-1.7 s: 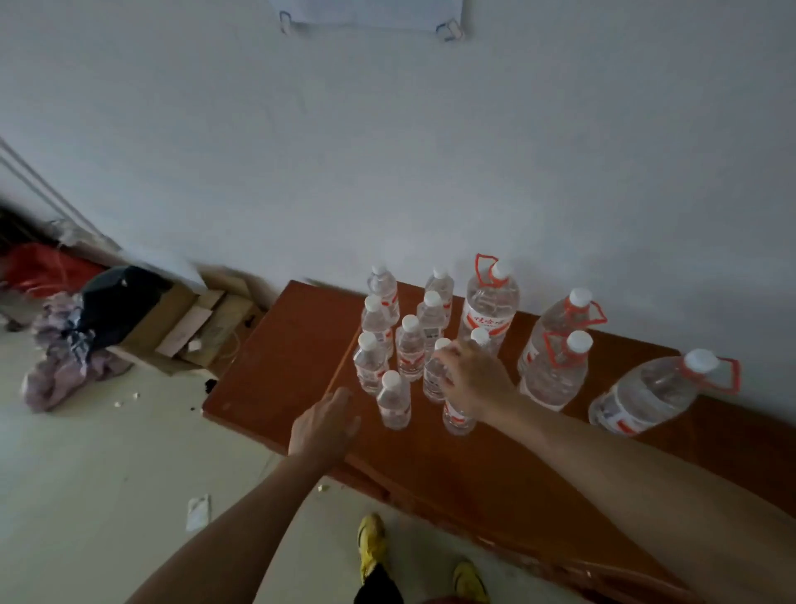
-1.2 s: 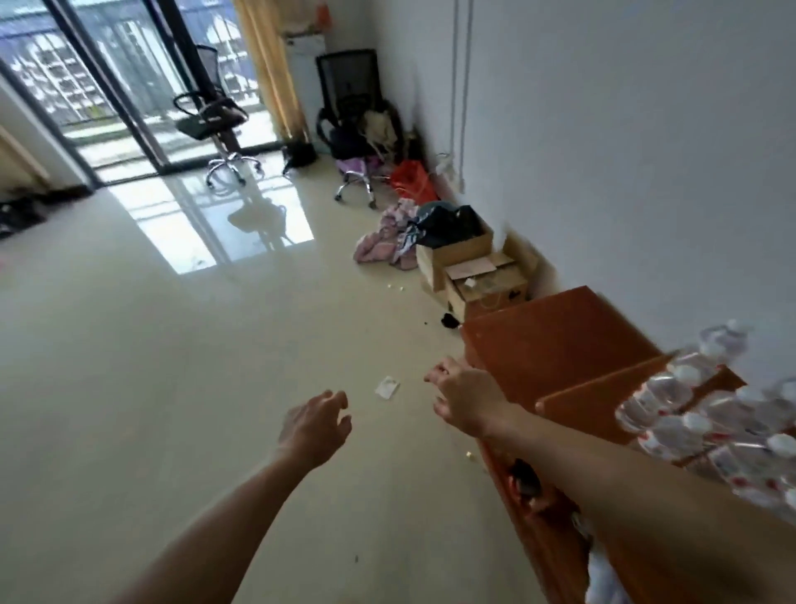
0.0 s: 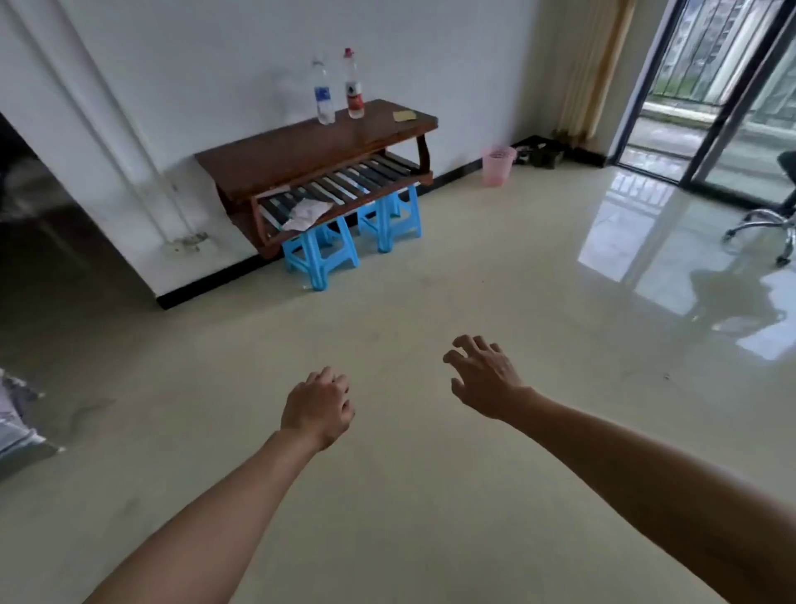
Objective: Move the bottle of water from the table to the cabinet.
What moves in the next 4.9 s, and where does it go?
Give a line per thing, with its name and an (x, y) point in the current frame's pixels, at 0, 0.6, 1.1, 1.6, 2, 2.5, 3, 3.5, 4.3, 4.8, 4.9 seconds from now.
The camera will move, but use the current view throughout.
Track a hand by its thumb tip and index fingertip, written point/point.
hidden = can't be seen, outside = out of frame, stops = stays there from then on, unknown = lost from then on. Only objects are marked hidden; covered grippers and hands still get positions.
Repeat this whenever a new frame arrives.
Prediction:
clear water bottle with blue label and white cap: (322, 93) (322, 93) (322, 93) (322, 93) (322, 93) (322, 93) (319, 93) (344, 123) (298, 124) (269, 155) (271, 167)
left hand: (349, 395)/(345, 386) (305, 225)/(302, 226) (340, 158)/(336, 160) (333, 127)/(329, 130) (320, 105)/(318, 107) (308, 100)/(306, 103) (308, 107)/(307, 110) (322, 106)/(321, 117) (276, 110)/(277, 122) (259, 134)/(262, 153) (264, 145)/(270, 166)
right hand: (452, 375)/(445, 354) (377, 214)/(375, 205) (388, 150)/(387, 144) (369, 122)/(366, 115) (350, 89)/(349, 86) (309, 55)/(308, 45) (314, 58)/(316, 60) (347, 72)/(351, 75) (306, 68)/(306, 73) (274, 91)/(271, 97) (272, 100)/(270, 107)

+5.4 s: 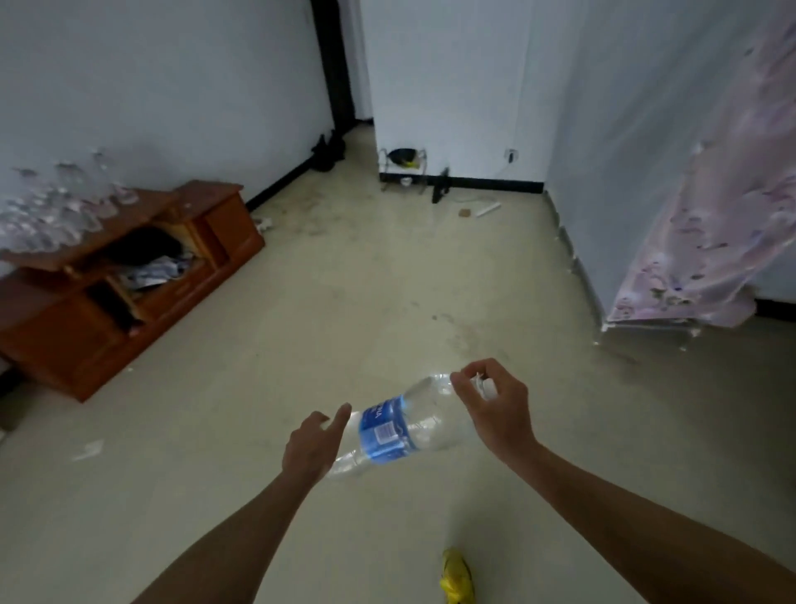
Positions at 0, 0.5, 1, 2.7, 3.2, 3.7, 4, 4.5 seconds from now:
clear water bottle with blue label and white cap: (405, 422) (227, 345) (121, 278) (89, 160) (94, 154) (114, 173) (98, 159) (96, 158)
left hand: (347, 403)/(334, 425) (171, 350)/(177, 386) (72, 285)/(79, 309) unknown
right hand: (458, 376)/(464, 380) (230, 273)/(241, 280) (120, 212)/(132, 220) (95, 139)/(100, 141) (96, 140)/(102, 141) (102, 151)/(106, 151) (94, 152)/(100, 153) (86, 155)/(86, 156)

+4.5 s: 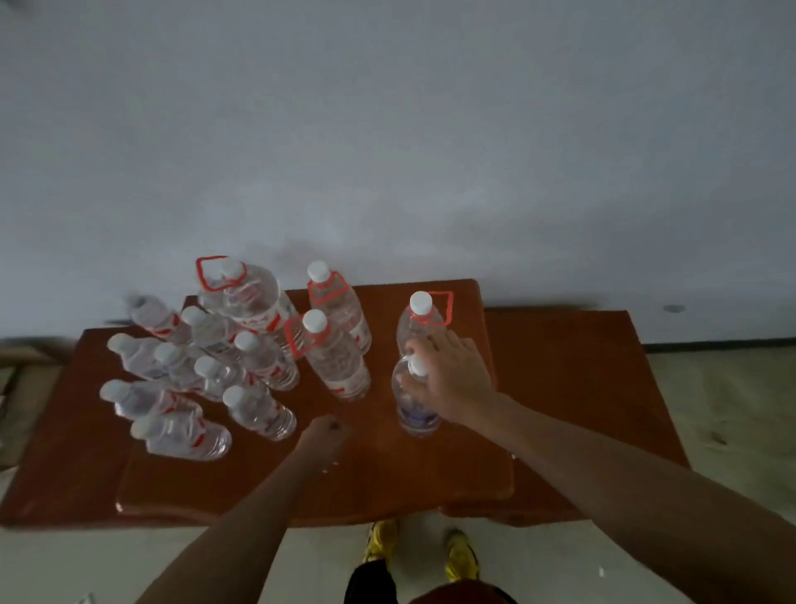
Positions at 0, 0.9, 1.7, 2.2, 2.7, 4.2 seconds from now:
left hand: (349, 427)/(347, 435) outside unknown
right hand: (401, 372)/(410, 350) outside unknown

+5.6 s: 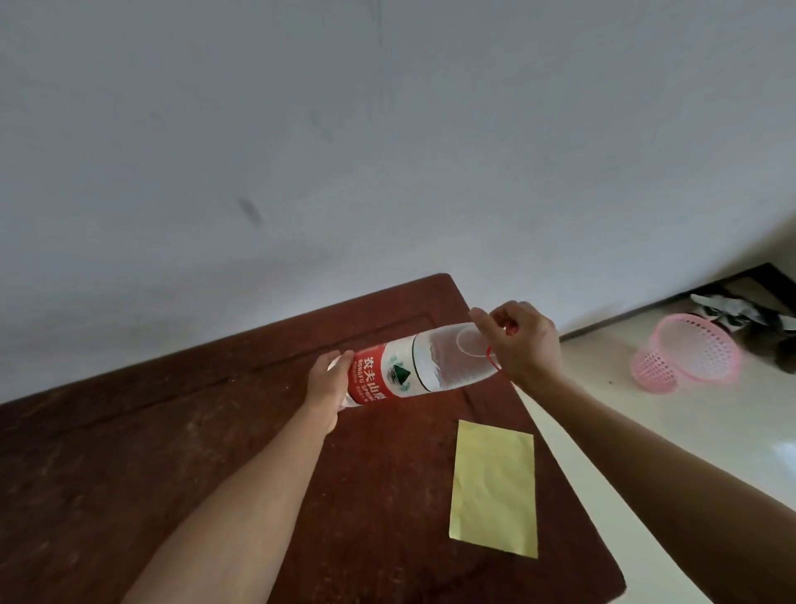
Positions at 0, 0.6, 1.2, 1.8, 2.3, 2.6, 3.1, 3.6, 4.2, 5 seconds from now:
clear water bottle with red-and-white label and red cap: (419, 365) (249, 520) hidden hidden hidden hidden hidden hidden hidden hidden
left hand: (351, 353)/(343, 355) (142, 557)/(144, 574) unknown
right hand: (474, 312)/(489, 328) (264, 448)/(286, 437) unknown

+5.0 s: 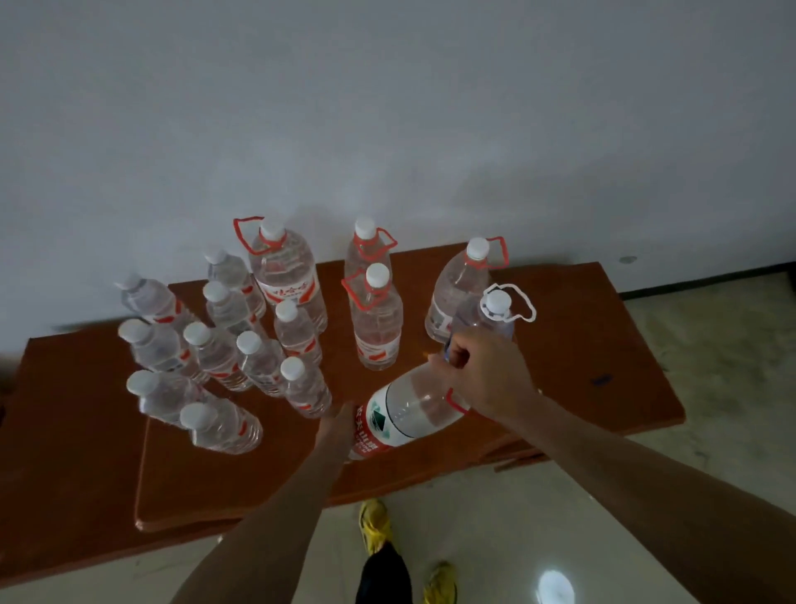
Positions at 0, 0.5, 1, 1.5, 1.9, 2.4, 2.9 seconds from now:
clear water bottle with red-and-white label and red cap: (405, 408) (410, 365) (388, 356) (386, 377) stops
left hand: (353, 400)/(351, 406) (370, 364)/(374, 369) (354, 406)/(356, 409) (326, 454)/(320, 458) (238, 568)/(236, 559) outside outside
right hand: (432, 358)/(458, 366) (425, 317)/(439, 322) (390, 332)/(395, 326) (369, 363)/(355, 332) (281, 430)/(252, 377) outside (50, 514)/(60, 467)

